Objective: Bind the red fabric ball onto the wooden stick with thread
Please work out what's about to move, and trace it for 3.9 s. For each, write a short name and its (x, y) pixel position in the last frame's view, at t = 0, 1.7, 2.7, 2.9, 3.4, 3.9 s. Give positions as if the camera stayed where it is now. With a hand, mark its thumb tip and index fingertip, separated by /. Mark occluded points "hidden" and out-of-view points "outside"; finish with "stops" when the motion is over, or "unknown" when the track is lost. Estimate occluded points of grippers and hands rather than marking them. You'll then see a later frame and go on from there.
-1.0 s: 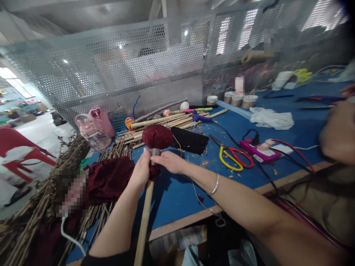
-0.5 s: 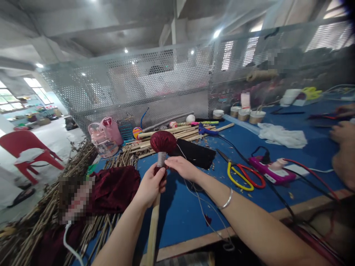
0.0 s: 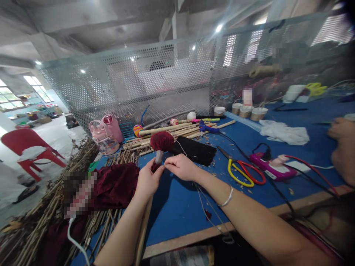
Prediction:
wooden stick with red fabric ball head: (162, 142) (186, 156) (176, 159) (188, 167) (198, 170) (201, 172)
thin grey thread: (197, 190) (202, 191) (184, 193) (177, 212) (166, 205) (170, 202)
left hand: (165, 166)/(163, 161) (178, 202)/(179, 205) (170, 201)/(171, 199) (178, 208)/(176, 194) (180, 217)/(179, 220) (183, 220)/(181, 222)
right hand: (166, 166)/(166, 171) (181, 183)/(181, 182) (189, 209)/(186, 214) (183, 220)/(181, 224) (169, 202)/(168, 205) (175, 197)/(172, 200)

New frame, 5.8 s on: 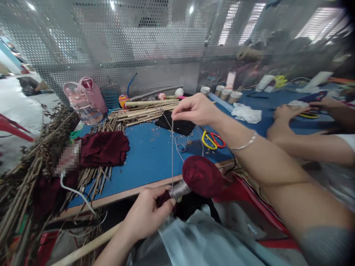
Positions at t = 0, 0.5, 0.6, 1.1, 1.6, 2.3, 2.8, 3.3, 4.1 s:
wooden stick with red fabric ball head: (202, 177) (158, 126) (132, 119) (157, 130) (181, 147) (192, 153) (185, 148) (194, 178) (168, 140)
thin grey thread: (172, 144) (172, 154) (172, 156) (169, 160) (153, 146) (156, 159) (159, 159) (164, 159) (170, 167)
left hand: (173, 199)/(178, 203) (147, 166)/(147, 162) (135, 155)/(129, 150) (150, 157)/(147, 151) (166, 173)/(164, 175) (169, 183)/(163, 174) (166, 180)/(162, 169) (168, 198)/(168, 189) (156, 173)/(154, 172)

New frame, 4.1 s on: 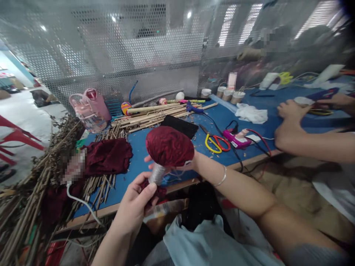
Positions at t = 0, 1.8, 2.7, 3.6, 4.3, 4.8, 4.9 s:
wooden stick with red fabric ball head: (169, 147) (158, 121) (165, 123) (162, 125) (160, 125) (164, 118) (165, 117)
thin grey thread: (173, 175) (172, 153) (174, 151) (174, 152) (173, 152) (174, 149) (175, 149)
left hand: (158, 182)/(157, 180) (152, 127)/(159, 130) (160, 138)/(159, 139) (165, 141)/(163, 144) (166, 148)/(163, 150) (163, 138)/(165, 145) (157, 134)/(166, 145)
right hand: (167, 139)/(152, 158) (150, 143)/(159, 148) (156, 133)/(165, 143) (154, 137)/(163, 147) (153, 138)/(159, 148) (157, 131)/(164, 140) (158, 131)/(164, 138)

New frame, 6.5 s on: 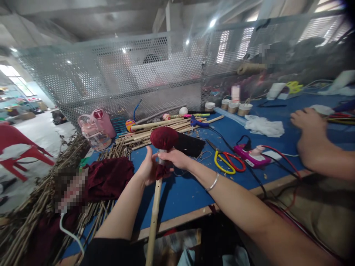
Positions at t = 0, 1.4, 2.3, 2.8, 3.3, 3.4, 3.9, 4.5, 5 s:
wooden stick with red fabric ball head: (164, 138) (168, 136) (178, 139) (159, 158) (172, 152) (126, 149) (172, 155) (175, 154) (197, 166)
thin grey thread: (180, 173) (183, 170) (190, 180) (164, 188) (163, 199) (163, 202) (143, 207) (144, 198) (148, 197)
left hand: (153, 148)/(167, 154) (168, 164)/(171, 174) (176, 189)/(175, 196) (154, 192)/(157, 206) (154, 212)/(158, 230) (127, 193)/(133, 206) (164, 201)/(169, 205) (165, 209)/(170, 212) (166, 243)/outside
right hand: (159, 154)/(161, 159) (162, 152)/(168, 156) (158, 171)/(161, 174) (176, 179)/(181, 182) unknown

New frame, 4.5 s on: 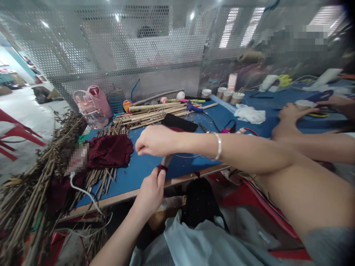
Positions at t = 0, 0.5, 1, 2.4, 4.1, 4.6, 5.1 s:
wooden stick with red fabric ball head: (173, 130) (192, 135) (151, 130) (160, 134) (192, 151) (129, 128) (160, 133)
thin grey thread: (147, 160) (151, 158) (155, 156) hidden (159, 164) (152, 162) (148, 165)
left hand: (162, 171)/(165, 175) (165, 183)/(166, 200) (147, 164)/(148, 167) (144, 178)/(145, 186) (164, 187)/(163, 203) (128, 167)/(136, 178) (153, 165)/(153, 174)

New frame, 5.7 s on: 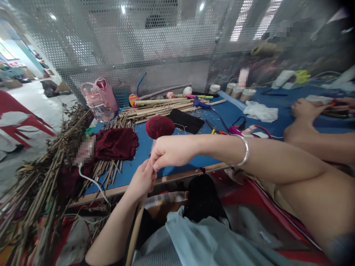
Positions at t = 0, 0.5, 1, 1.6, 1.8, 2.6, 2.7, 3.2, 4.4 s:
wooden stick with red fabric ball head: (160, 127) (167, 127) (163, 160) (179, 136) (159, 127) (170, 134) (170, 133) (162, 133) (169, 130)
thin grey thread: (153, 160) (151, 161) (156, 159) (162, 163) (163, 164) hidden hidden hidden hidden
left hand: (154, 158)/(154, 169) (159, 163)/(160, 173) (160, 167)/(158, 181) (161, 173)/(160, 182) (153, 162)/(151, 170) (159, 165)/(161, 170) (157, 166)/(159, 173) (159, 163)/(160, 169) (160, 163)/(165, 173)
right hand: (158, 166)/(159, 172) (151, 157)/(153, 161) (159, 151)/(159, 155) (164, 163)/(160, 167) (170, 169)/(167, 175) (155, 165)/(154, 172) (154, 167)/(153, 173) (155, 165)/(154, 172) (160, 149)/(158, 151)

